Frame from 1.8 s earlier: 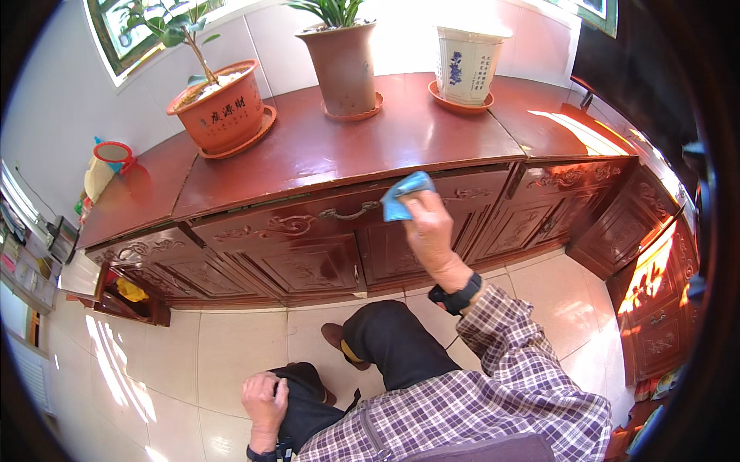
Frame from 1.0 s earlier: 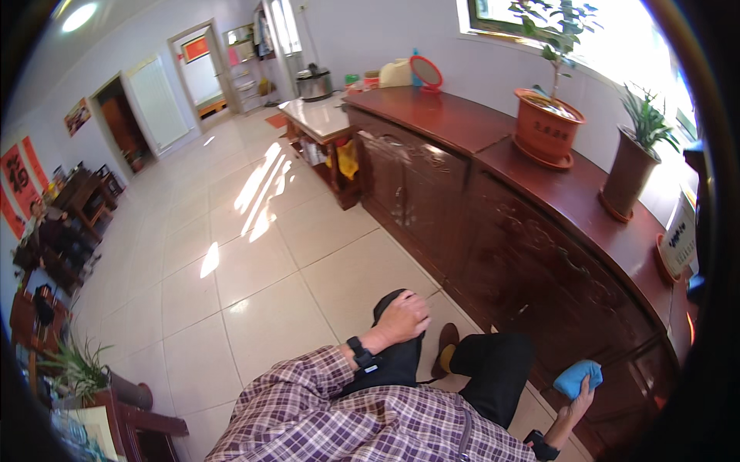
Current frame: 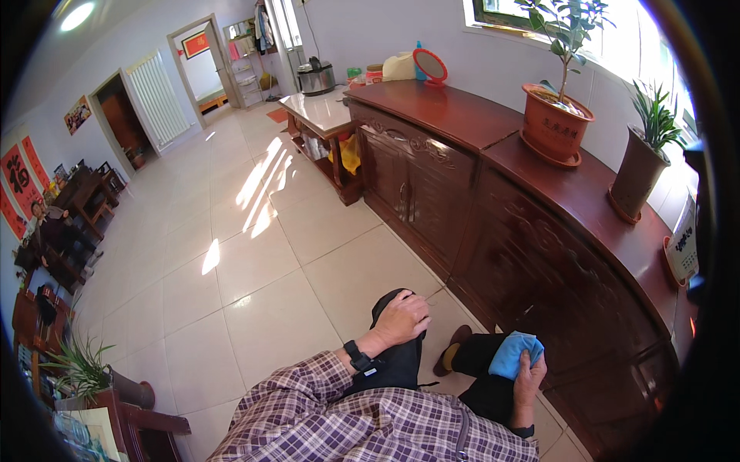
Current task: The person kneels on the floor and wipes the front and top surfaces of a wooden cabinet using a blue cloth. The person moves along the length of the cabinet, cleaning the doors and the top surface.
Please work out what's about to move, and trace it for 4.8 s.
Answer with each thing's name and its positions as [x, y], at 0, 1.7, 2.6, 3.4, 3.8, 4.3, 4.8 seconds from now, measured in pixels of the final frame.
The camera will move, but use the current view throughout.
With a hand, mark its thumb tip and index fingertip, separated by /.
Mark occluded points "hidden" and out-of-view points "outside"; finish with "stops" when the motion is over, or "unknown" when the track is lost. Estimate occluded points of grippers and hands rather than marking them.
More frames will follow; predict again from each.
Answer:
blue cloth: [515, 353] [625, 307] [650, 332] [572, 425] hidden hidden hidden
left hand: [429, 320]/[423, 316] [420, 316]/[417, 313] [429, 322]/[428, 316] [462, 232]/[468, 232] [344, 346]/[341, 349] [396, 347]/[394, 348] [414, 343]/[413, 344]
right hand: [526, 351]/[525, 344] [619, 324]/[629, 311] [647, 348]/[653, 332] [568, 430]/[575, 419] outside outside outside

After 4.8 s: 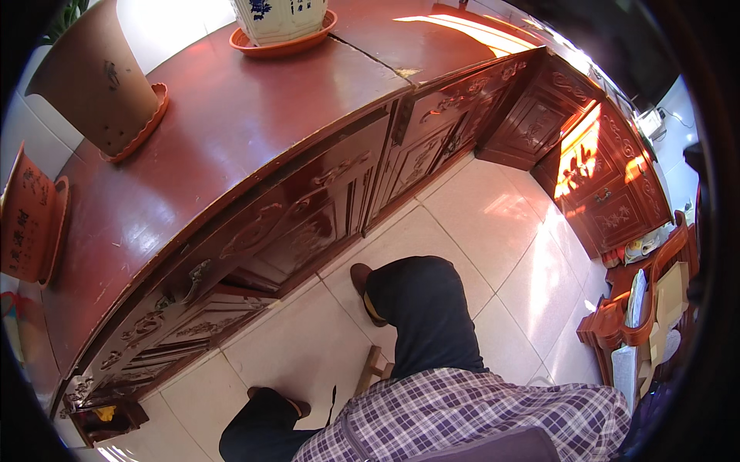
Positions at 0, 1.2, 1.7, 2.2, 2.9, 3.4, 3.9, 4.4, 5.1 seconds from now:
blue cloth: hidden [469, 157] [474, 79] [399, 119] [491, 79] [459, 82] [413, 108] [482, 96] [402, 147]
left hand: [286, 387]/[288, 387] [169, 240]/[143, 142] [267, 181]/[252, 102] [262, 180]/[246, 104] [265, 179]/[245, 105] [273, 174]/[248, 105] stops
right hand: [479, 389]/[482, 384] [468, 162]/[468, 148] [464, 94]/[472, 74] [404, 146]/[400, 113] [485, 90]/[488, 74] [462, 101]/[457, 77] [419, 129]/[413, 100] [487, 96]/[486, 90] [398, 157]/[405, 142]

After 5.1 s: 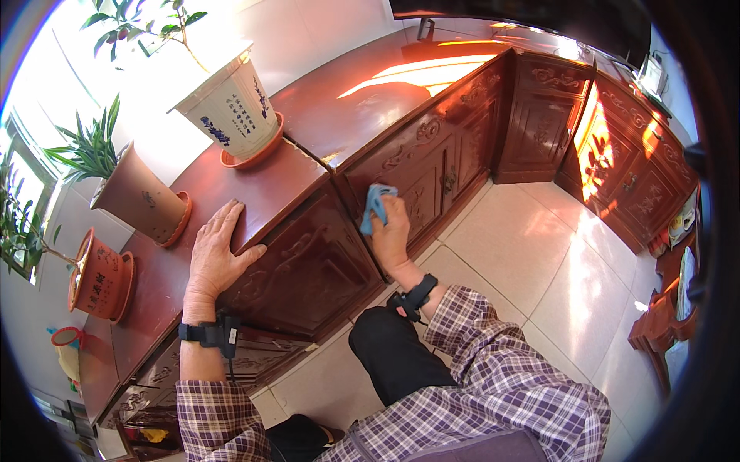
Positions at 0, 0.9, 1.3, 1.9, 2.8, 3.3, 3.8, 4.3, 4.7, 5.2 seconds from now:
blue cloth: [376, 206] [402, 192] [415, 228] [419, 182] [427, 168] [367, 226] [378, 220] [396, 284] [448, 223] [414, 254]
left hand: [260, 249]/[237, 203] [258, 252]/[236, 205] [244, 271]/[228, 214] [234, 275]/[220, 222] [238, 270]/[221, 220] [237, 269]/[222, 219] [234, 273]/[219, 221] [231, 276]/[219, 223] [235, 277]/[218, 223] [239, 275]/[220, 223]
right hand: [375, 215]/[377, 201] [402, 200]/[399, 188] [421, 223]/[418, 211] [417, 181]/[424, 176] [427, 165]/[430, 163] [366, 228]/[369, 219] [381, 231]/[382, 220] [399, 277]/[400, 274] [448, 222]/[449, 221] [412, 253]/[417, 254]

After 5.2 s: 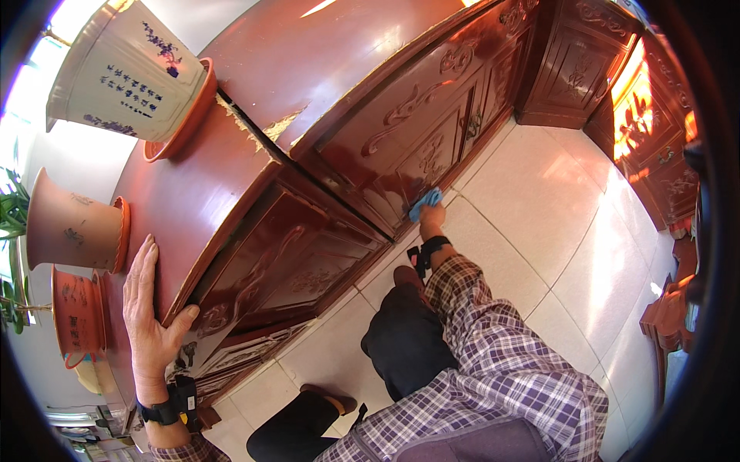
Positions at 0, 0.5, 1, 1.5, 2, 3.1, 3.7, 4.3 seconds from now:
blue cloth: [424, 204] [408, 226] [481, 77] [405, 148] [502, 56] [475, 112] [470, 126] [481, 166]
right hand: [422, 204]/[429, 205] [413, 222]/[415, 220] [475, 80]/[476, 74] [397, 158]/[406, 147] [497, 63]/[496, 52] [474, 117]/[475, 111] [470, 136]/[469, 131] [482, 168]/[480, 166]

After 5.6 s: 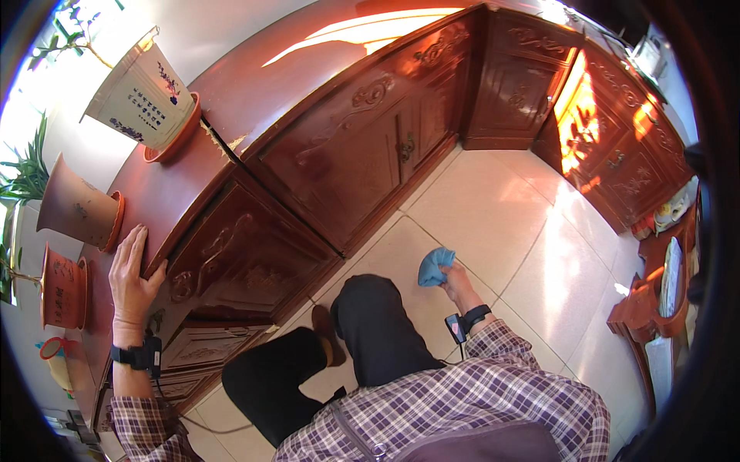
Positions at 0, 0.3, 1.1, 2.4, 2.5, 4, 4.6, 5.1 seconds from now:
blue cloth: [435, 266] [488, 228] [454, 239] [551, 267] [552, 268] [564, 275] [537, 196] [523, 198]
left hand: [158, 264]/[143, 229] [161, 258]/[147, 218] [159, 270]/[136, 225] [288, 123]/[259, 89] [286, 125]/[258, 90] [281, 127]/[259, 94] [280, 142]/[268, 91] [294, 124]/[268, 88]
right hand: [439, 265]/[435, 259] [499, 224]/[491, 215] [459, 238]/[451, 231] [556, 266]/[557, 258] [557, 267]/[557, 258] [569, 273]/[569, 266] [540, 193]/[539, 190] [526, 195]/[523, 188]

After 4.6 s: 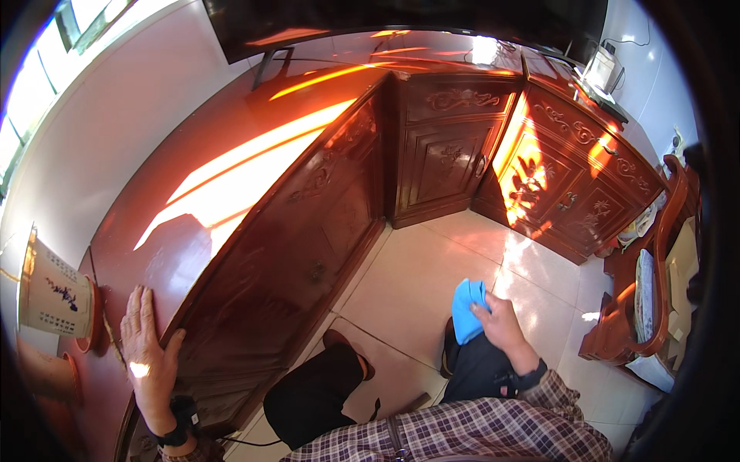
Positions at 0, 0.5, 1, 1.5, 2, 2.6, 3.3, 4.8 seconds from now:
blue cloth: [468, 310] [450, 319] [379, 372] [407, 321] [375, 312] [358, 219] [313, 230] [366, 162]
left hand: [174, 336]/[144, 291] [181, 314]/[145, 282] [176, 311]/[144, 279] [151, 343]/[130, 308] [166, 334]/[141, 298] [183, 316]/[140, 272] unknown
right hand: [472, 307]/[471, 301] [453, 317]/[450, 307] [380, 373]/[369, 364] [411, 321]/[407, 316] [378, 307]/[373, 308] [360, 214]/[364, 217] [313, 227]/[316, 224] [362, 164]/[360, 161]

